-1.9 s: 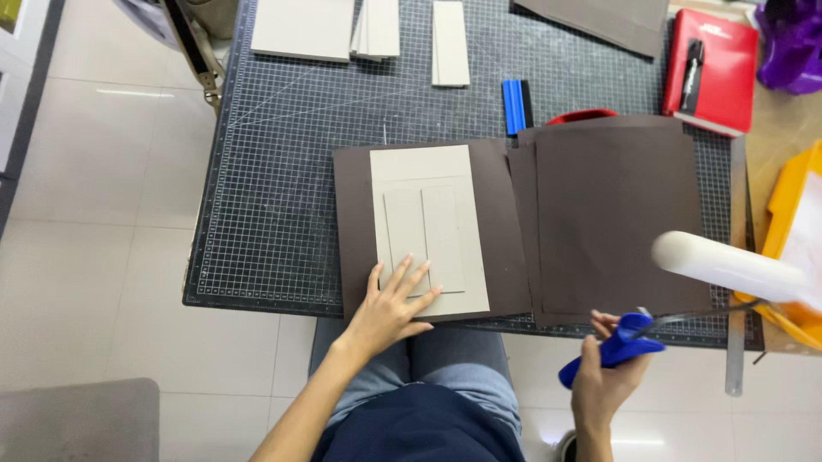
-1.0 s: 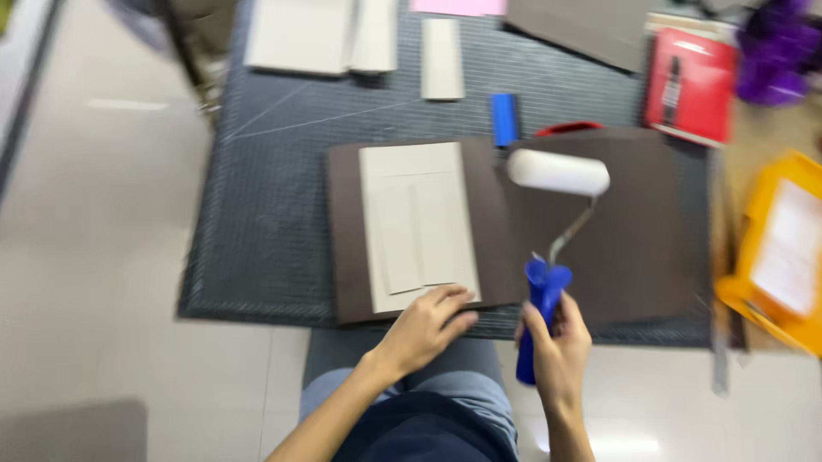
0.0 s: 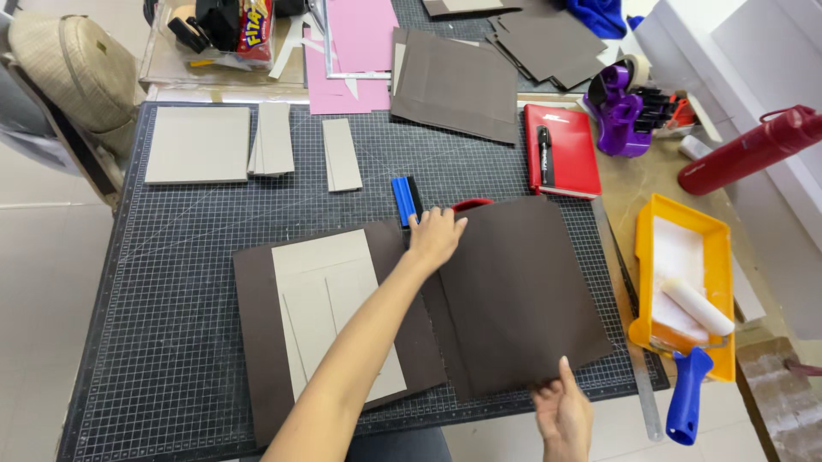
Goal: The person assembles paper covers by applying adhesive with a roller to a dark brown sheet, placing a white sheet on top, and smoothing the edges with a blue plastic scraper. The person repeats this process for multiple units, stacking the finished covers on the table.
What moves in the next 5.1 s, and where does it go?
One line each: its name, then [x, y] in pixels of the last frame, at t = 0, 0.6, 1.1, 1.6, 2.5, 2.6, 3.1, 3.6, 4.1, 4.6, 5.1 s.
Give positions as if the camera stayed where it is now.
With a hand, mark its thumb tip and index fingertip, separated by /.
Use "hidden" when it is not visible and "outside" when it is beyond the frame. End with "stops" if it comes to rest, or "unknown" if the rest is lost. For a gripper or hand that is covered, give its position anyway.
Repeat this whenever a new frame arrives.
paint roller with blue handle: [692, 359] [692, 359] [692, 359] [692, 359] [699, 361] [712, 359] [490, 352] [392, 297] [381, 299] [380, 307] [377, 309]
stack of dark brown sheets: [516, 295] [639, 235] [532, 151] [520, 153] stops
red cloth: [471, 204] [471, 204] [471, 204] [556, 308] stops
grey cardboard strip: [347, 308] [347, 308] [347, 308] [347, 308] [347, 308] [347, 308] [347, 308] [347, 308] [349, 330] [344, 331] [341, 330]
left hand: [464, 221]/[449, 219] [374, 359]/[378, 337] [323, 423]/[324, 398] [336, 425]/[340, 398] [347, 429]/[348, 397] [352, 432]/[351, 399] [363, 430]/[351, 387] [349, 400]/[337, 374] [348, 395]/[344, 368] stops
right hand: [566, 364]/[555, 365] [672, 294]/[729, 272] [549, 193]/[555, 189] [606, 331]/[600, 311] [681, 377]/[696, 360] [702, 372]/[708, 354] [509, 424]/[523, 365] [379, 353]/[394, 318] [370, 359]/[385, 321] stops

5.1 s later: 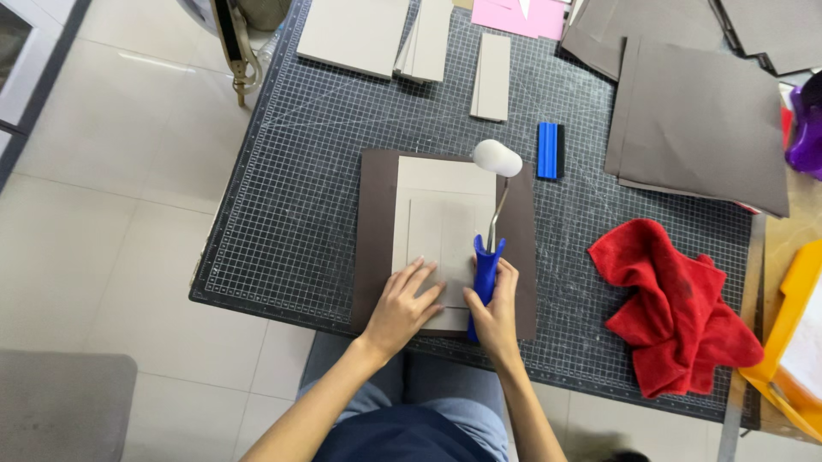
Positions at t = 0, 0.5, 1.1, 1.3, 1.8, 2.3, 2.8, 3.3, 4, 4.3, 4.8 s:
paint roller with blue handle: [489, 244] [488, 179] [488, 180] [489, 178] [501, 197] [501, 308] [497, 241] [497, 240] [484, 312] [478, 294] [468, 262]
left hand: [442, 308]/[443, 284] [440, 308]/[441, 283] [441, 307]/[443, 283] [440, 304]/[443, 281] [440, 318]/[442, 300] [450, 318]/[451, 296] [440, 307]/[447, 289] [441, 315]/[447, 293] [445, 334]/[453, 298] [444, 329]/[454, 298] [444, 327]/[451, 299]
right hand: [467, 290]/[488, 258] [471, 225]/[484, 194] [472, 227]/[485, 195] [472, 229]/[485, 197] [479, 238]/[506, 204] [492, 362]/[524, 314] [473, 280]/[492, 254] [472, 282]/[493, 252] [478, 373]/[500, 316] [473, 349]/[488, 300] [459, 319]/[475, 271]

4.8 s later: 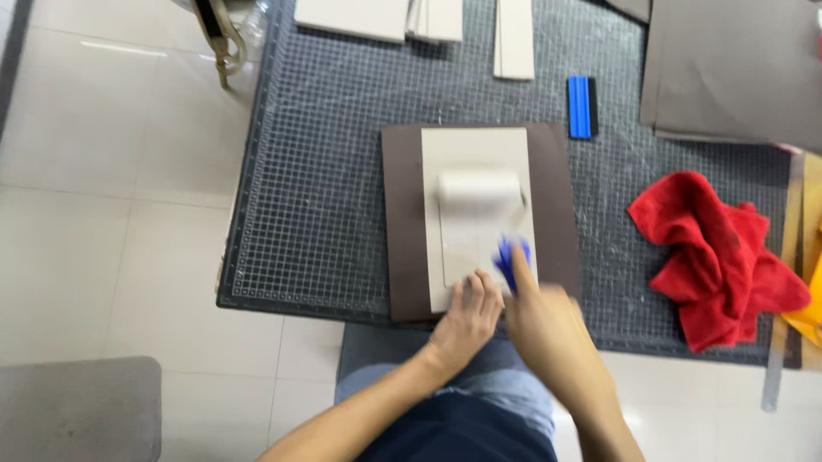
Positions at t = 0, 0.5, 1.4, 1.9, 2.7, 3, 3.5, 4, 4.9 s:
paint roller with blue handle: [511, 244] [507, 237] [526, 305] [529, 358] [525, 307] [517, 266] [511, 289] [503, 290] [643, 402]
left hand: [481, 307]/[487, 278] [481, 303]/[485, 273] [480, 205]/[483, 205] [471, 202]/[479, 212] [464, 194]/[472, 197] [431, 267]/[439, 230] [466, 312]/[475, 276] [451, 323]/[466, 291] [410, 241]/[430, 219]
right hand: [506, 305]/[518, 252] [505, 294]/[518, 243] [514, 371]/[531, 314] [511, 405]/[525, 337] [519, 372]/[532, 313] [502, 317]/[515, 267] [499, 319]/[508, 260] [490, 342]/[509, 285] outside/[688, 425]

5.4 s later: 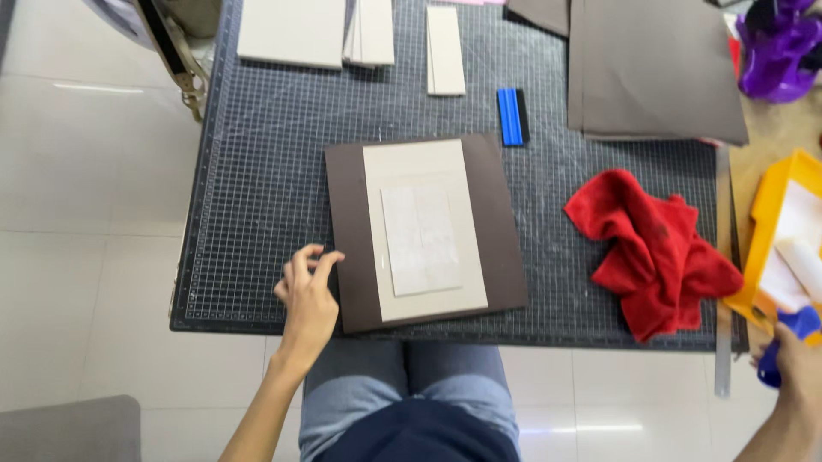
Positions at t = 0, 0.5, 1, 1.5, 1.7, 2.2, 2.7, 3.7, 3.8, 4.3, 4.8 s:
paint roller with blue handle: [800, 317] [744, 335] stops
grey cardboard strip: [437, 236] [437, 236] [432, 228] [468, 229] [470, 233] [444, 244] [448, 265] [478, 213] stops
left hand: [319, 287]/[340, 260] [380, 289]/[399, 265] [383, 284]/[400, 260] [434, 289]/[458, 288] [454, 314]/[476, 296] [396, 300]/[382, 251] [392, 277]/[407, 236] [443, 222]/[456, 176] stops
right hand: [777, 311]/[769, 327] [476, 244]/[470, 234] [449, 233]/[447, 238] [486, 237]/[478, 243] [489, 246]/[482, 255] [525, 253]/[529, 220] [499, 309]/[501, 277] [468, 257]/[501, 228] stops

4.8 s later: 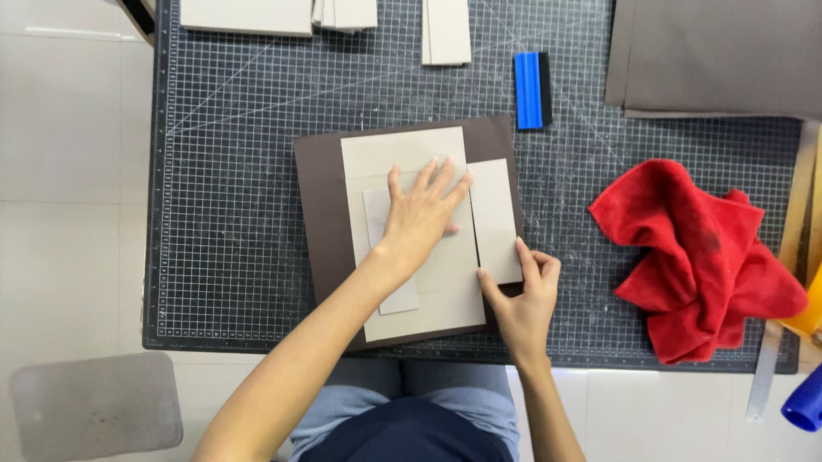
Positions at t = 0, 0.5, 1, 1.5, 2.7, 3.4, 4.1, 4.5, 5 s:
red cloth: [691, 259] [691, 259] [691, 259] [691, 259] [644, 282] [667, 272] stops
grey cardboard strip: [379, 236] [379, 236] [379, 236] [379, 236] [379, 236] [379, 236] [369, 238] [366, 266] [373, 319]
left hand: [452, 230]/[469, 177] [454, 231]/[469, 178] [454, 232]/[470, 179] [454, 231]/[470, 180] [473, 229]/[467, 180] [473, 233]/[465, 187] [321, 287]/[318, 260] [321, 289]/[357, 297] [341, 303]/[385, 313]
right hand: [480, 276]/[518, 243] [489, 275]/[516, 241] [488, 276]/[515, 242] [489, 278]/[513, 244] [569, 333]/[547, 309] [491, 245]/[491, 204] [354, 249]/[401, 203] [371, 299]/[404, 224] [424, 344]/[443, 285]

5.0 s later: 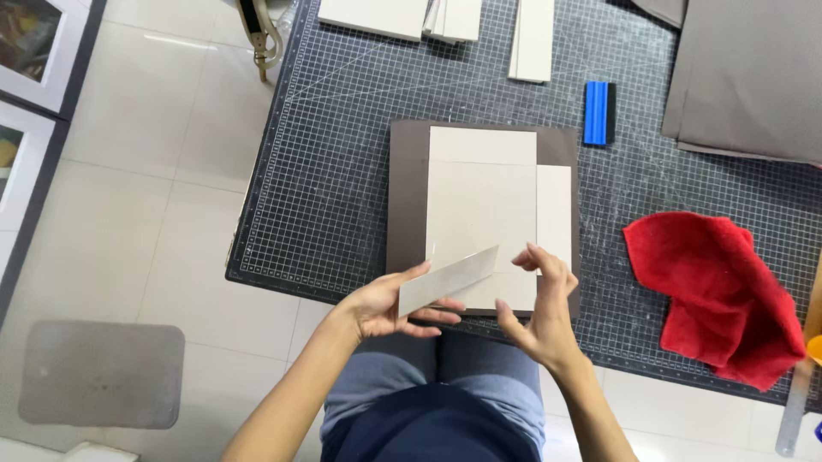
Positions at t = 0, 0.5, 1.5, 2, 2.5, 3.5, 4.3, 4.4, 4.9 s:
red cloth: [714, 295] [714, 295] [714, 295] [714, 295] [714, 295] [714, 295] [623, 278] [599, 279] [630, 283]
grey cardboard strip: [448, 281] [448, 308] [408, 208] stops
left hand: [424, 262]/[454, 282] [432, 301]/[460, 320] [426, 243]/[390, 206] [427, 241]/[392, 205] [429, 243]/[395, 204] [420, 272]/[416, 241] [417, 273]/[413, 215] stops
right hand: [500, 302]/[533, 243] [530, 291]/[562, 246] [433, 195]/[426, 166] [431, 193]/[425, 165] [433, 196]/[429, 168] [432, 194]/[429, 167] [475, 249]/[463, 219] [442, 242]/[434, 214] [499, 253]/[484, 235]

